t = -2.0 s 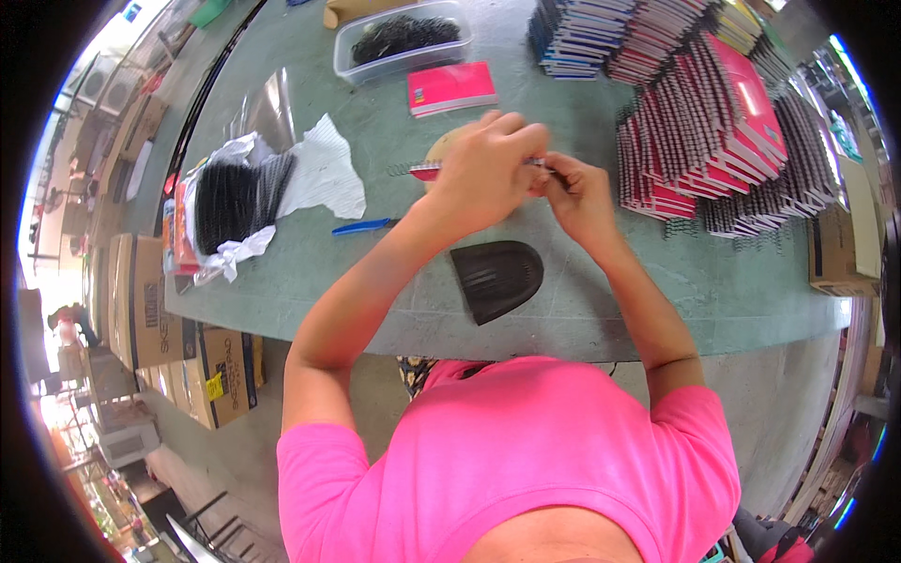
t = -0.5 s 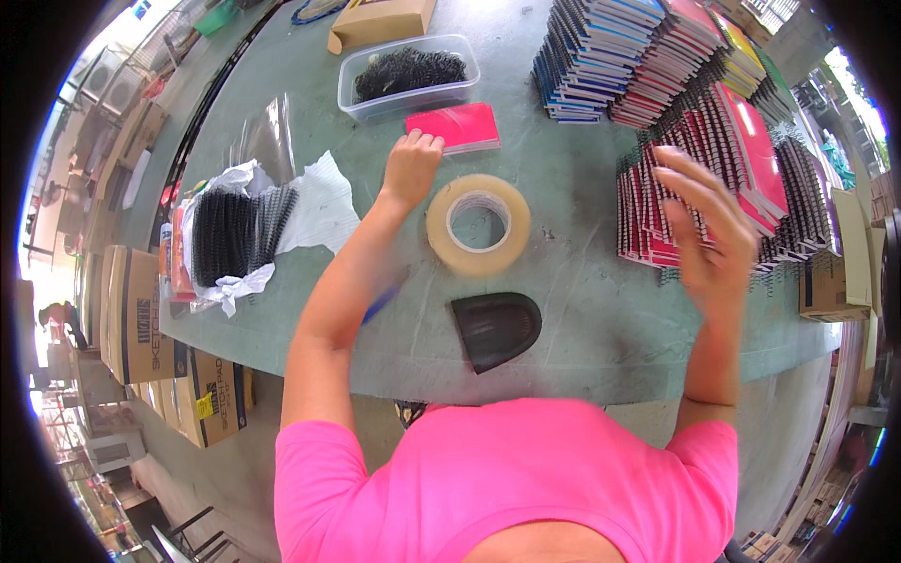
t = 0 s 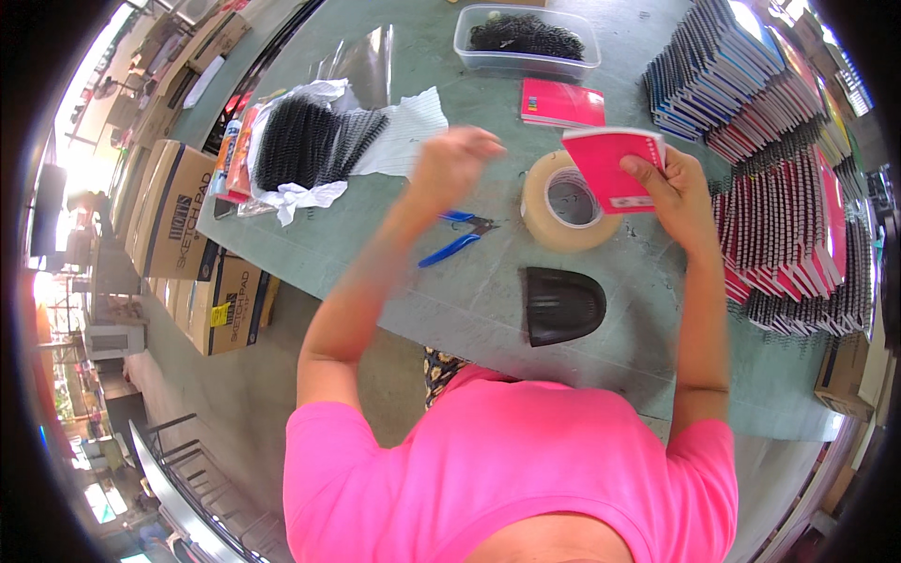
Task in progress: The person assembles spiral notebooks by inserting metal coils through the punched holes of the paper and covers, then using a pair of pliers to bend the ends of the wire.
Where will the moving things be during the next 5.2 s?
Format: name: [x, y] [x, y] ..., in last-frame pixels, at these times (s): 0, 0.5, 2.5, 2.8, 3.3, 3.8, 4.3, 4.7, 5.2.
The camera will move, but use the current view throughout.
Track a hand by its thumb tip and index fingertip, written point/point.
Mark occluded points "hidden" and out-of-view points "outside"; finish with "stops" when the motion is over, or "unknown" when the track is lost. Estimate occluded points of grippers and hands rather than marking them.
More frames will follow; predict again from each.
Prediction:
black curved rubber pad: [563, 305] [563, 305] [563, 305] [565, 329] [543, 188] [522, 149] [537, 165] [548, 215] [556, 220]
red notebook: [614, 167] [591, 195] [599, 193] [596, 197] [592, 194] [598, 201] [602, 194] [605, 199] [591, 198]
black spiral coil: hidden [354, 138] [482, 169] [495, 177] [513, 167] [535, 168] [539, 162] [543, 165] [544, 169]
left hand: [483, 153]/[482, 146] [364, 139]/[358, 124] [539, 190]/[542, 174] [561, 318]/[570, 276] [507, 173]/[519, 137] [498, 124]/[490, 85] [531, 172]/[542, 142] [524, 186]/[535, 156] [541, 188]/[553, 165]
right hand: [620, 162]/[614, 156] [573, 189]/[573, 177] [557, 198]/[565, 173] [622, 193]/[620, 180] [610, 193]/[607, 181] [613, 198]/[614, 183] [609, 197]/[609, 183] [615, 195]/[617, 182] [596, 199]/[595, 185]

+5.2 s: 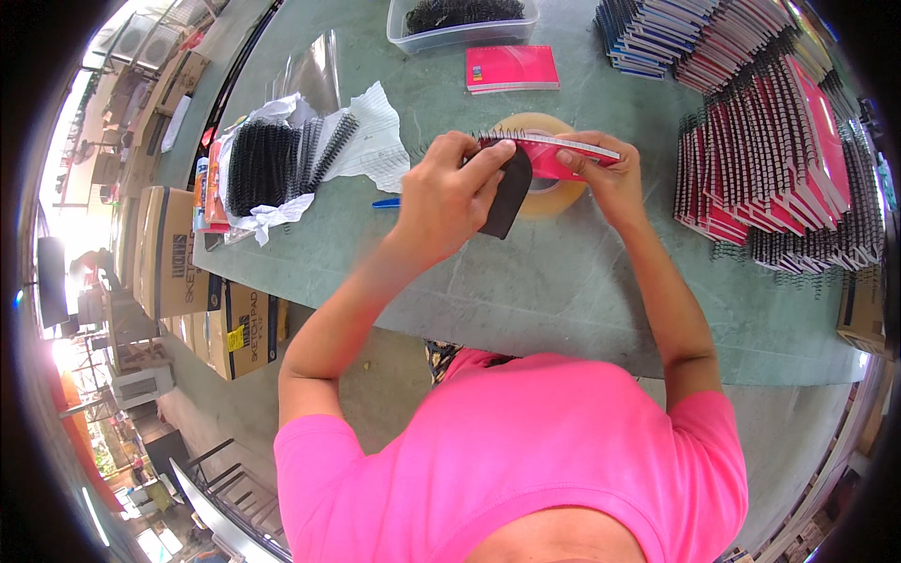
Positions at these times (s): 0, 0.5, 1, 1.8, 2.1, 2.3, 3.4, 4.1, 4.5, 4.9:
black curved rubber pad: [503, 187] [524, 187] [549, 193] [529, 267] stops
red notebook: [549, 156] [557, 159] [557, 157] [551, 160] [554, 160] [552, 165] [544, 166] [539, 168] [534, 160] [525, 161]
black spiral coil: [490, 137] [505, 130] [511, 132] [531, 148] [527, 148] [528, 159] [519, 158] [519, 162] [521, 147] [516, 148]
left hand: [486, 158]/[492, 131] [509, 157]/[517, 129] [539, 165]/[550, 139] [533, 160]/[538, 131] [553, 164]/[552, 134] [559, 173]/[563, 146] [584, 170]/[571, 160] [571, 169]/[573, 153] [580, 168]/[583, 146] [588, 179]/[588, 162]
right hand: [556, 157]/[553, 142] [554, 161]/[552, 143] [559, 179]/[549, 158] [578, 166]/[577, 140] [580, 169]/[574, 156] [579, 170]/[574, 156] [576, 183]/[573, 168] [593, 176]/[590, 157] [587, 177]/[584, 163] [584, 180]/[583, 167]

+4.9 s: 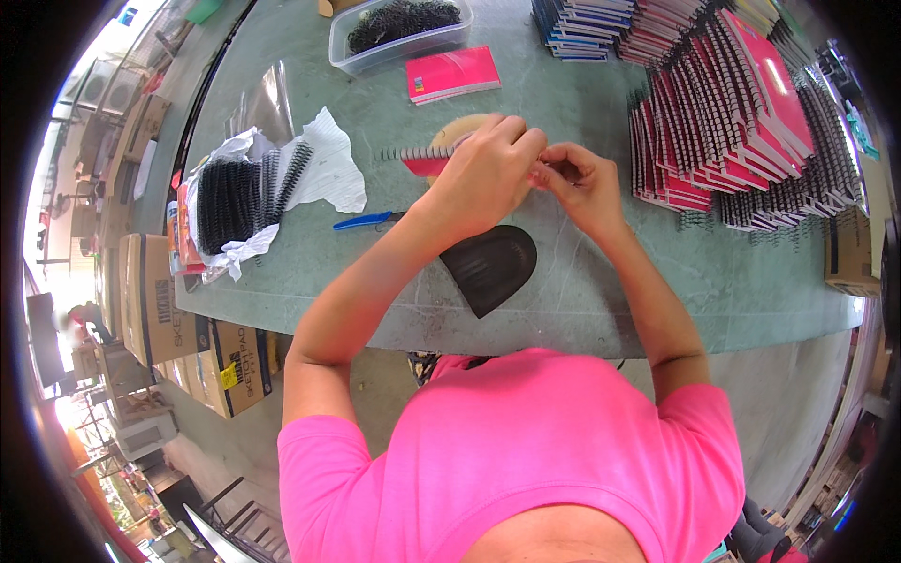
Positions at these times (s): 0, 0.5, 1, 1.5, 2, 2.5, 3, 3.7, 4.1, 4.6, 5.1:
red notebook: [469, 163] [783, 77] [771, 78] stops
red notebook: [452, 73] [452, 73] [450, 69] [464, 56] [467, 167] [468, 160] [477, 160] [475, 169] [469, 174] [473, 177] [468, 169]
black spiral coil: [459, 152] [760, 74] hidden hidden hidden hidden hidden hidden hidden hidden hidden
black spiral coil: hidden hidden hidden hidden [274, 183] [291, 170] [397, 187] [401, 232] [379, 186] [371, 181] [386, 178]
left hand: [533, 170]/[530, 154] [474, 105]/[455, 87] [438, 90]/[433, 79] [431, 89]/[433, 80] [293, 175]/[283, 178] [306, 167]/[296, 156] [415, 177]/[408, 164] [409, 160]/[430, 185] [417, 171]/[405, 147] [427, 166]/[413, 154] [418, 250]/[413, 205]
right hand: [532, 173]/[530, 160] [759, 101]/[746, 29] [763, 110]/[769, 75] [585, 104]/[596, 62] [480, 165]/[475, 152] [458, 158]/[455, 148] [451, 152]/[444, 148] [455, 170]/[438, 158] [448, 159]/[441, 141] [458, 163]/[451, 137] [448, 165]/[447, 150]

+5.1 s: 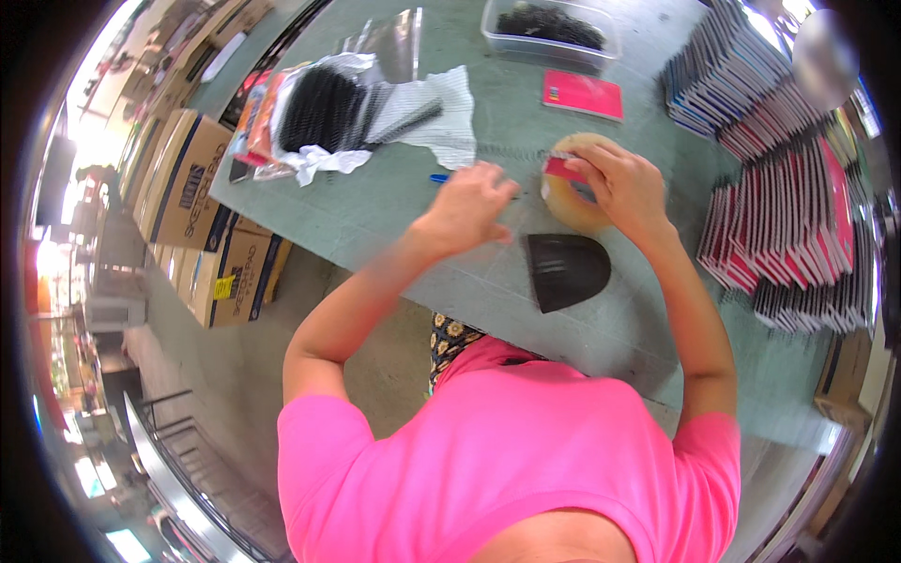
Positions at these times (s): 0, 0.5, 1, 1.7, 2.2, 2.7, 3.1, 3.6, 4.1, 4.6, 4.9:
black curved rubber pad: [566, 270] [566, 270] [566, 270] [566, 270] [567, 172] [596, 159] [601, 206] [608, 229] [583, 293] [581, 284] [581, 284]
blue-handled pliers: [467, 190] [468, 220] [542, 164] [483, 183] [464, 176] stops
black spiral coil: [514, 153] [528, 126] [530, 134] [548, 122] [555, 138] [566, 149] [567, 144] [594, 161] [588, 162] [595, 173] [597, 172]
left hand: [500, 233]/[514, 190] [444, 240]/[463, 204] [520, 181]/[512, 153] [526, 220]/[510, 188] [538, 170]/[542, 123] [571, 148]/[591, 121] [582, 186]/[595, 166] [593, 195]/[613, 175] [590, 264]/[609, 244] [616, 192]/[620, 171] [642, 206]/[650, 186]
right hand: [574, 168]/[578, 155] [572, 151]/[580, 142] [564, 159]/[576, 154] [606, 172]/[609, 154] [622, 179]/[616, 165] [621, 186]/[615, 171] [619, 186]/[618, 169] [614, 204]/[609, 180] [615, 199]/[608, 176] [621, 210]/[616, 195] [623, 209]/[617, 204]

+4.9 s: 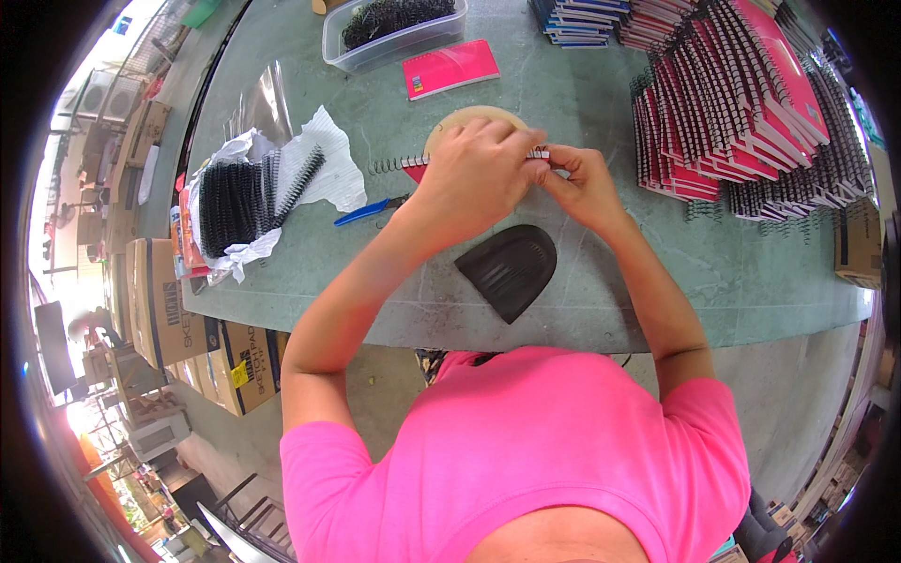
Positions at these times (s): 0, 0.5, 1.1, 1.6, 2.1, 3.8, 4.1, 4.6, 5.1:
red notebook: [476, 169] [473, 169] [506, 193] hidden [782, 51] stops
red notebook: [450, 68] [450, 68] [450, 68] [450, 68] [459, 63] [474, 132] [478, 134] stops
black spiral coil: [458, 159] [459, 158] [504, 181] [638, 109] [769, 56] hidden hidden hidden hidden
black spiral coil: hidden hidden hidden hidden hidden [292, 145] [365, 175] [382, 183] [376, 156]
left hand: [532, 165]/[532, 139] [537, 173]/[539, 157] [473, 192]/[475, 151] unknown
right hand: [523, 172]/[517, 168] [532, 175]/[521, 161] [540, 179]/[524, 158] unknown

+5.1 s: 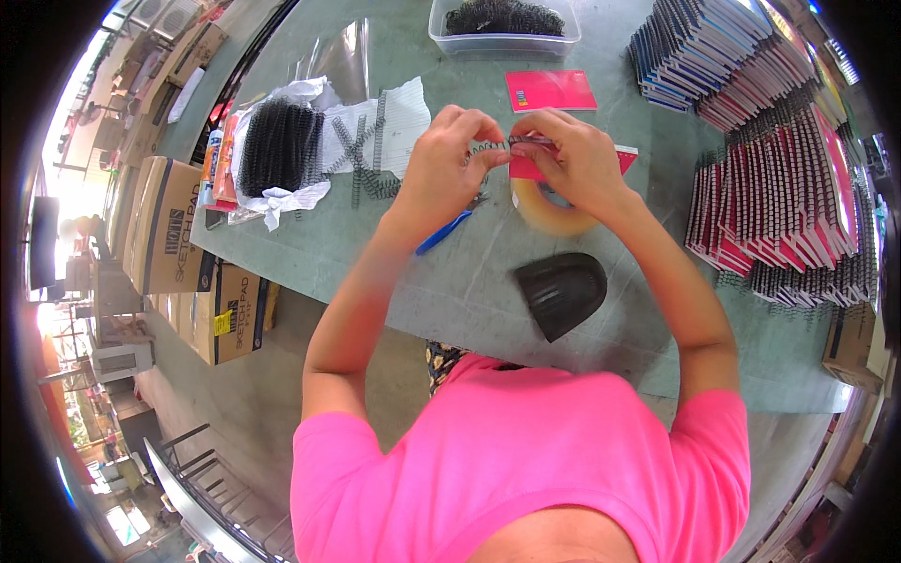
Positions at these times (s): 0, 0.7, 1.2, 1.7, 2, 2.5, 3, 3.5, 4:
black curved rubber pad: [560, 293] [560, 293] [568, 297] [508, 172] [496, 127] [501, 118] [505, 128] [517, 153] [502, 139]
red notebook: [570, 160] [557, 178] [561, 168] [578, 169] [581, 162] [584, 164] [586, 169] [592, 170] [579, 176]
black spiral coil: [472, 149] [464, 170] [497, 138] [503, 144] [526, 135] [550, 138] [546, 138] hidden hidden
left hand: [497, 156]/[488, 137] outside [555, 285]/[559, 253] [488, 172]/[500, 134] [496, 130]/[506, 102] [507, 135]/[515, 106] [511, 132]/[517, 107] [511, 134]/[512, 109] [488, 121]/[484, 87]
right hand: [521, 151]/[517, 135] [515, 153]/[513, 144] [573, 157]/[565, 135] [593, 165]/[583, 150] [598, 169]/[591, 155] [603, 164]/[597, 151] [599, 170]/[598, 156] [598, 171]/[594, 152] [576, 160]/[579, 143]

